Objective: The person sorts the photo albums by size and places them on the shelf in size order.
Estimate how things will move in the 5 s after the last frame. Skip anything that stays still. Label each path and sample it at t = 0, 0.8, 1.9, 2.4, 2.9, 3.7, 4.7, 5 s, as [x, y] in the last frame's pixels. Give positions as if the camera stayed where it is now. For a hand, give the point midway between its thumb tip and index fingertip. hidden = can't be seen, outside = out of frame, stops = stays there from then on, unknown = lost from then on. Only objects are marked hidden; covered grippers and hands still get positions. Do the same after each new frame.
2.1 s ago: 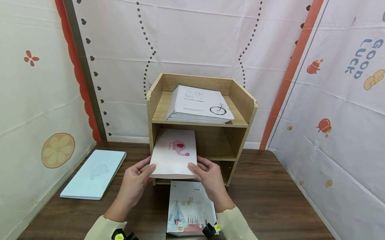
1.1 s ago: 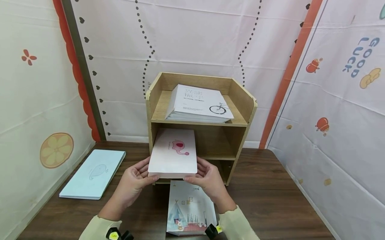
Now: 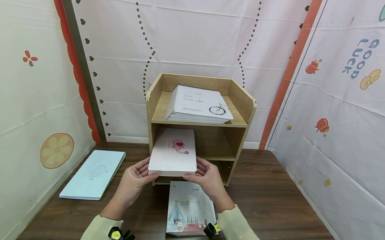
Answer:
pink elephant photo album stack: [173, 151] [174, 149] [174, 146] [174, 146] stops

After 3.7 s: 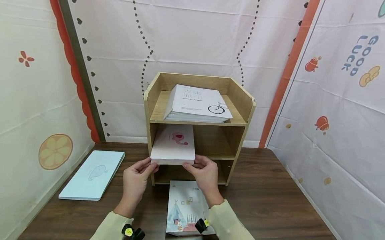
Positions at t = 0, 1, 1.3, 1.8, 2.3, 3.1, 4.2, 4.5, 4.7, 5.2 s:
left hand: [152, 161] [151, 161] [151, 161] [151, 159] [151, 159] [151, 158] [150, 158] [148, 159] [146, 162] [135, 167]
right hand: [185, 161] [186, 162] [186, 163] [187, 161] [187, 160] [187, 159] [186, 157] [187, 158] [183, 160] [169, 169]

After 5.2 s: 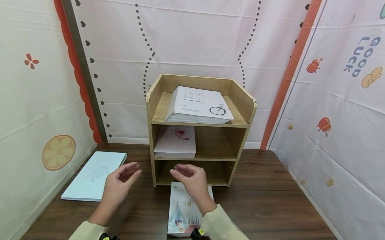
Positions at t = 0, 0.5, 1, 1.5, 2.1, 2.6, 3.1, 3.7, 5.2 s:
left hand: [137, 168] [122, 171] [107, 169] [100, 173] [81, 174] [76, 178] [73, 180] stops
right hand: [170, 170] [158, 175] [149, 177] [141, 181] [131, 182] [120, 184] [113, 182] [110, 180] [105, 181]

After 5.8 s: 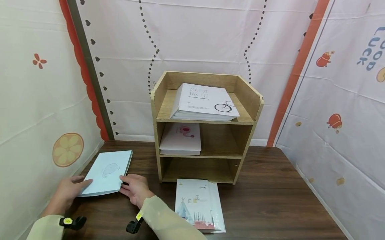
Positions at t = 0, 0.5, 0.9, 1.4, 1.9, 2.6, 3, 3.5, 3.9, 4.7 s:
light blue whale photo album stack: [108, 173] [110, 172] [110, 172] [112, 173] [113, 173] [112, 174] [113, 175] [115, 174] [115, 174] [118, 176]
left hand: [83, 179] [88, 177] [89, 180] [92, 180] [94, 180] [91, 182] [93, 184] [94, 185] [94, 185] [96, 189]
right hand: [118, 177] [119, 175] [121, 176] [124, 176] [126, 176] [127, 176] [129, 176] [131, 177] [132, 177] [135, 180]

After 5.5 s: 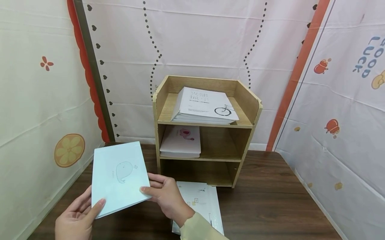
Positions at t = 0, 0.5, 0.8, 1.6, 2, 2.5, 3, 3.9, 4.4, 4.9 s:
light blue whale photo album stack: [120, 178] [122, 180] [123, 181] [125, 185] [125, 184] [126, 185] [128, 189] [132, 191] [135, 192] [140, 191]
left hand: [97, 191] [98, 194] [98, 194] [98, 199] [99, 199] [99, 200] [100, 204] [104, 209] [107, 211] unknown
right hand: [139, 183] [141, 184] [143, 186] [144, 189] [145, 190] [147, 191] [150, 194] [155, 200] [158, 202] [164, 202]

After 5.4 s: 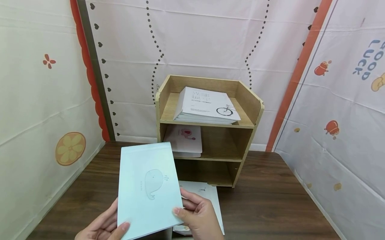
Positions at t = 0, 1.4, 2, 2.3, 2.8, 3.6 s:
light blue whale photo album stack: [149, 190] [172, 182] [182, 181] [186, 181] [193, 179] [203, 179]
left hand: [122, 207] [145, 199] [156, 198] [161, 198] [168, 196] [179, 196]
right hand: [173, 201] [194, 198] [204, 197] [208, 196] [214, 195] [225, 194]

